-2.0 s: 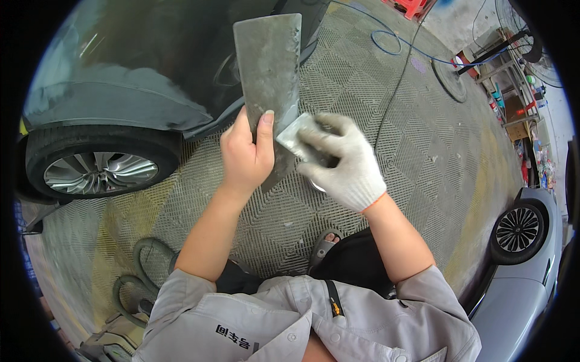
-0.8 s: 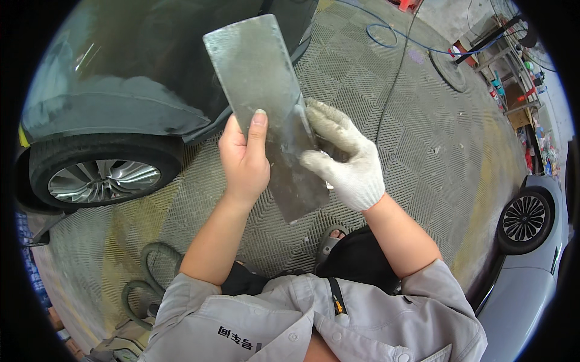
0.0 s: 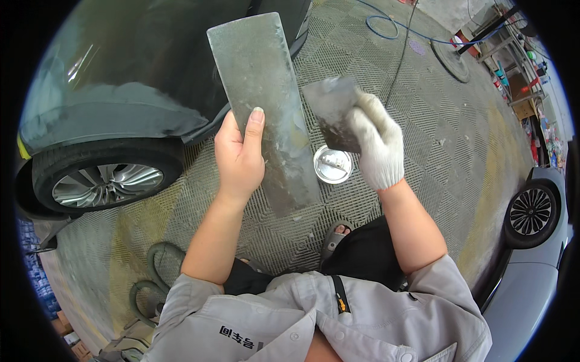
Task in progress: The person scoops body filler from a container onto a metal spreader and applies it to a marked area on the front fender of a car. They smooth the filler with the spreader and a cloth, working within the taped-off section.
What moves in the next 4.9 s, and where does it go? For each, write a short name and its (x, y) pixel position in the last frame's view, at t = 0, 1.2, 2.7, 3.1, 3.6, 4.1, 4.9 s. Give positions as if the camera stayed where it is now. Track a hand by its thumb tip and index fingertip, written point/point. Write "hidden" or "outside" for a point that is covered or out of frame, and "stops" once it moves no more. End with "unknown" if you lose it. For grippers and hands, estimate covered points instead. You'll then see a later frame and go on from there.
large rectangular metal mixing plate: (267, 113) (127, 137) hidden hidden hidden hidden hidden
small metal filler spreader: (335, 113) (254, 143) (136, 191) (62, 130) (47, 119) (44, 137) (49, 144)
left hand: (256, 110)/(264, 101) (133, 163)/(131, 143) unknown
right hand: (347, 112)/(342, 91) (265, 130)/(257, 129) (147, 252)/(143, 140) (66, 167)/(65, 100) (45, 146)/(49, 91) (45, 163)/(45, 114) (53, 172)/(44, 126)

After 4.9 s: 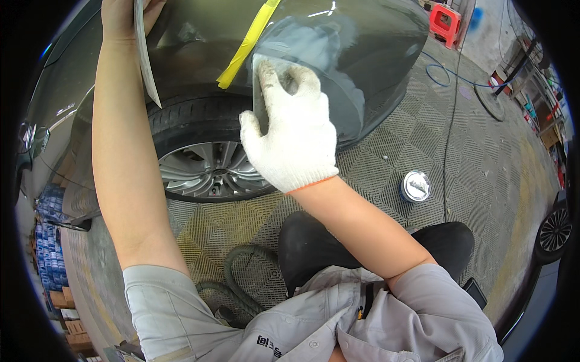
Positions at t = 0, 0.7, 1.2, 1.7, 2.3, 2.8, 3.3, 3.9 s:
large rectangular metal mixing plate: (140, 36) (142, 41) (137, 45) stops
small metal filler spreader: (268, 89) (286, 55) (257, 100) (284, 59) (284, 70) (269, 86) (279, 76) (269, 70)
right hand: (252, 118)/(270, 69) (280, 73)/(292, 40) (254, 125)/(263, 84) (275, 79)/(296, 45) (277, 94)/(293, 49) (255, 117)/(273, 64) (275, 101)/(286, 55) (268, 90)/(276, 56)

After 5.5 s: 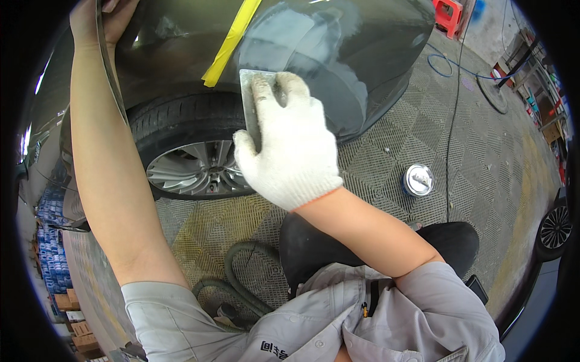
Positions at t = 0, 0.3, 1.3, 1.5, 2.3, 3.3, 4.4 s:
small metal filler spreader: (255, 105) (306, 37) (307, 48) (312, 25) (317, 49) (307, 75) (337, 37)
right hand: (248, 132)/(264, 75) (298, 54)/(312, 25) (300, 74)/(316, 42) (316, 44)/(324, 23) (310, 74)/(328, 43) (300, 102)/(319, 58) (333, 63)/(348, 34)

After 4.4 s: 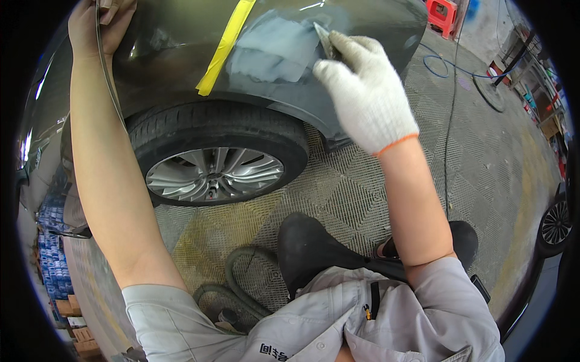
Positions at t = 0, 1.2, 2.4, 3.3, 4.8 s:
large rectangular metal mixing plate: (102, 56) (103, 58) (243, 116) (223, 216) (242, 158)
small metal filler spreader: (326, 43) (315, 65) (357, 157) (311, 94) (327, 172)
right hand: (322, 69)/(338, 39) (317, 84)/(327, 57) (394, 219)/(339, 123) (318, 116)/(321, 84) (334, 204)/(324, 167)

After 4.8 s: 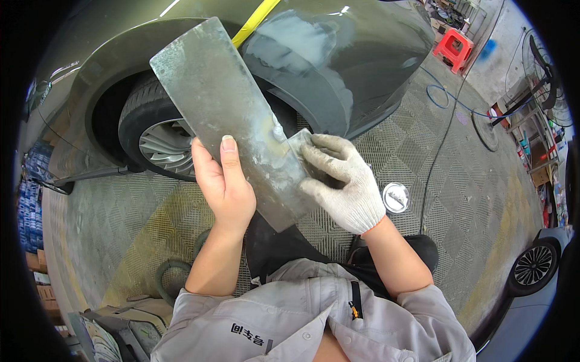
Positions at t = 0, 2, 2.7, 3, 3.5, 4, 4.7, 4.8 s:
large rectangular metal mixing plate: (237, 125) (158, 181) (151, 191) (151, 191) (150, 192) (148, 192) (153, 188) (154, 187)
small metal filler spreader: (308, 156) (265, 65) (257, 64) (251, 73) (265, 69) (286, 37) (253, 79) (283, 58)
left hand: (228, 140)/(229, 125) (143, 202)/(137, 186) (135, 210)/(128, 195) (134, 211)/(128, 195) (133, 211)/(128, 196) (132, 212)/(125, 197) (136, 207)/(130, 190) (136, 207)/(131, 191)
right hand: (309, 187)/(306, 151) (251, 86)/(272, 46) (238, 88)/(266, 46) (232, 95)/(259, 53) (249, 93)/(274, 51) (272, 54)/(293, 31) (246, 101)/(263, 63) (273, 79)/(297, 47)

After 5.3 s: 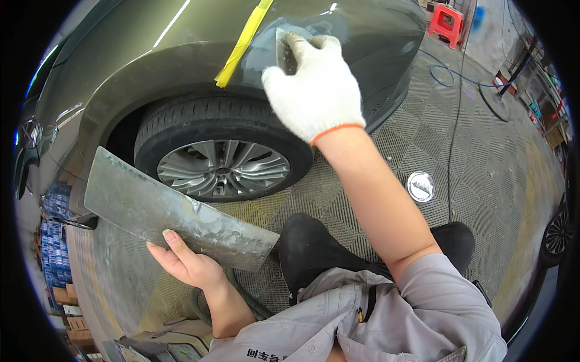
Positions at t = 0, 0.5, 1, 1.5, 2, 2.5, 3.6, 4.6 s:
small metal filler spreader: (286, 52) (259, 106) (293, 40) (256, 102) (304, 37) (264, 104) (273, 92) (272, 86)
right hand: (278, 72)/(296, 47) (251, 131)/(264, 86) (285, 56)/(300, 39) (249, 127)/(263, 86) (304, 51)/(314, 34) (259, 129)/(273, 91) (265, 117)/(280, 74) (265, 110)/(281, 70)

